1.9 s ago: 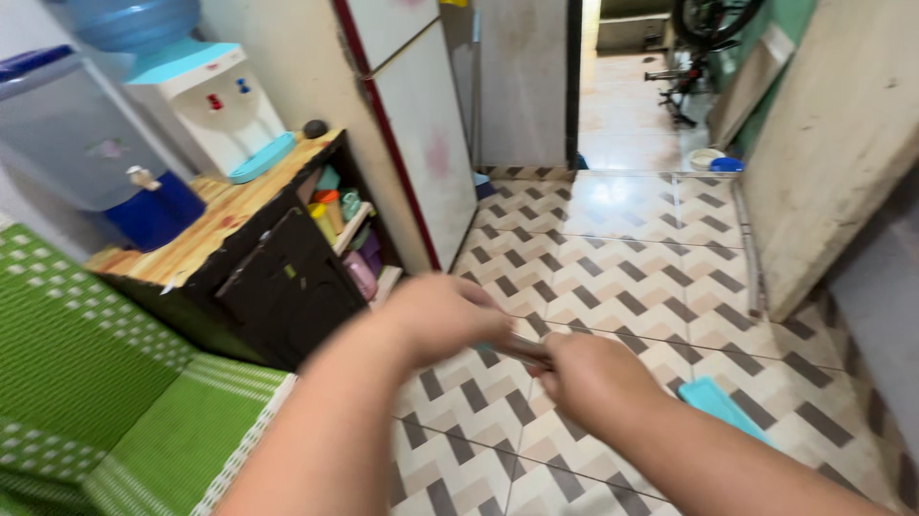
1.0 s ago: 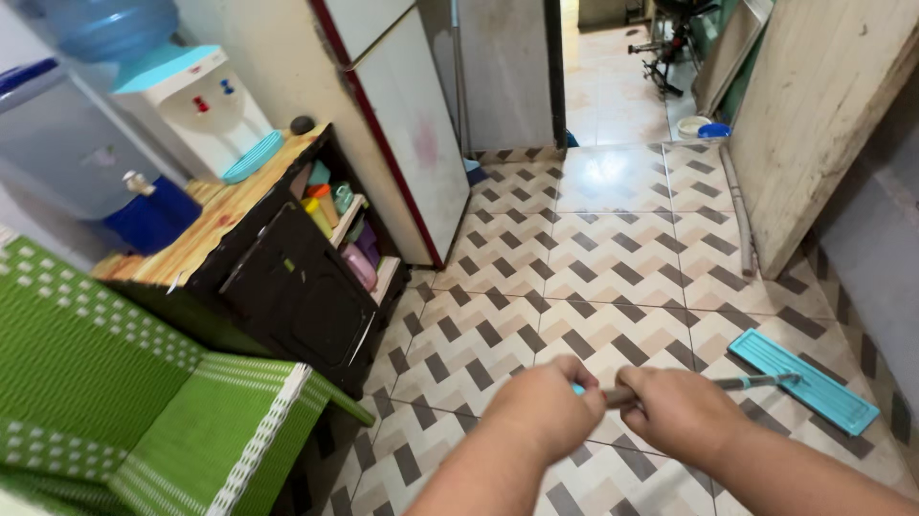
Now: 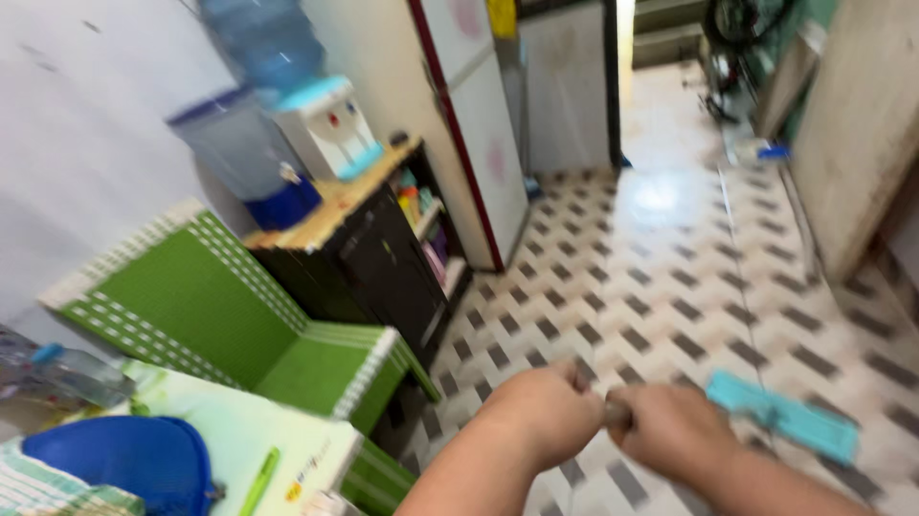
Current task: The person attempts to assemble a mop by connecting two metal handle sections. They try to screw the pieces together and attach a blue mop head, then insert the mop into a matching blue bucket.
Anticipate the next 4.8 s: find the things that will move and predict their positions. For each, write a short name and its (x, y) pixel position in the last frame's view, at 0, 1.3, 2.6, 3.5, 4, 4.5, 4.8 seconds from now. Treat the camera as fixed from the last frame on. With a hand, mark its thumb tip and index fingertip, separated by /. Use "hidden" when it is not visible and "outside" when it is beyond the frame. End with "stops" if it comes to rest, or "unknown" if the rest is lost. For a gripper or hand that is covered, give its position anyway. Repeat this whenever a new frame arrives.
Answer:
turquoise flat mop with metal handle: (615, 414) (451, 504) (536, 503) outside (622, 491) (875, 513) outside
left hand: (609, 400)/(577, 382) outside outside outside outside/(556, 507) (736, 511)/(700, 481) outside
right hand: (615, 420)/(618, 419) (455, 504)/(477, 506) (550, 511)/(560, 497) outside (609, 487)/(629, 476) (722, 487)/(728, 485) outside/(722, 509)

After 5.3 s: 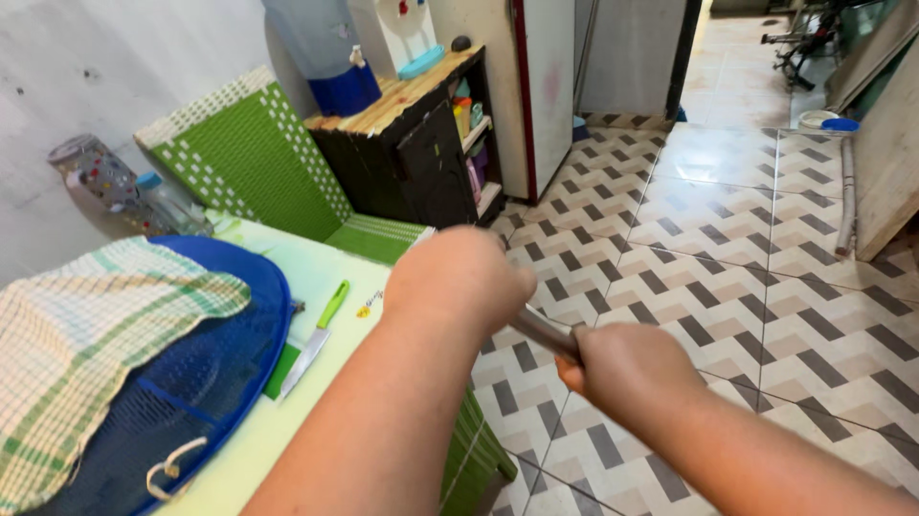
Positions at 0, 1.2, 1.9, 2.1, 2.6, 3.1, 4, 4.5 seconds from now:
turquoise flat mop with metal handle: (553, 334) outside outside outside outside outside outside (735, 361)
left hand: (522, 292)/(504, 300) (757, 428)/(719, 427) outside outside outside outside/(911, 486) outside (751, 416)/(738, 392)
right hand: (569, 368)/(589, 373) (742, 428)/(732, 413) outside unknown

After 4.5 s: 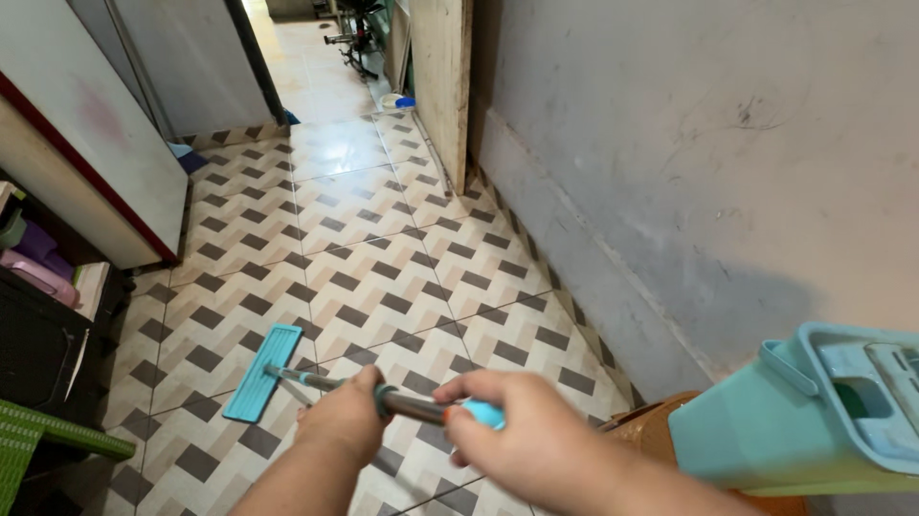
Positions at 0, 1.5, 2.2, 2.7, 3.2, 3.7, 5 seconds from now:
turquoise flat mop with metal handle: (337, 384) (438, 389) (283, 422) (481, 382) (354, 361) (480, 436) outside
left hand: (390, 411)/(378, 393) (560, 363)/(553, 349) (372, 453)/(359, 420) (612, 403)/(600, 381) (423, 409)/(425, 381) (600, 491)/(578, 430) outside
right hand: (457, 416)/(443, 410) (747, 224)/(721, 242) (451, 455)/(448, 447) (774, 362)/(789, 356) (491, 425)/(511, 419) (754, 482)/(759, 484) outside

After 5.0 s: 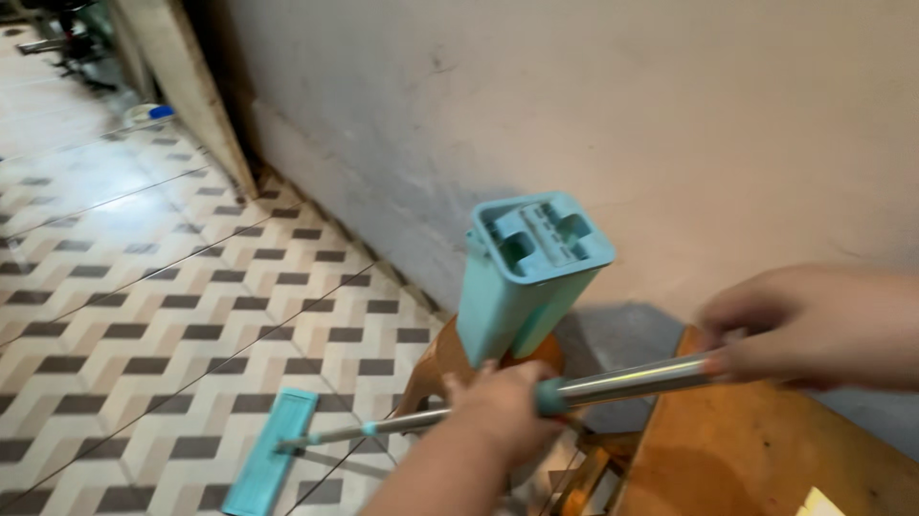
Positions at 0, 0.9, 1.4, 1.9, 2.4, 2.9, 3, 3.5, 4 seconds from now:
turquoise flat mop with metal handle: (428, 419) (313, 362) (416, 357) (449, 343) (392, 328) (348, 325) (337, 331) (184, 126) outside
left hand: (570, 425)/(556, 389) (397, 403)/(384, 365) (521, 366)/(524, 350) (557, 359)/(562, 344) (465, 368)/(459, 320) (399, 372)/(379, 316) (369, 346)/(334, 293) (224, 147)/(201, 125) outside
right hand: (717, 367)/(728, 363) (449, 397)/(466, 397) (600, 331)/(620, 345) (644, 323)/(668, 351) (500, 327)/(518, 343) (385, 320)/(384, 344) (335, 303)/(350, 342) (297, 263)/(309, 248) (139, 239)/(169, 203)

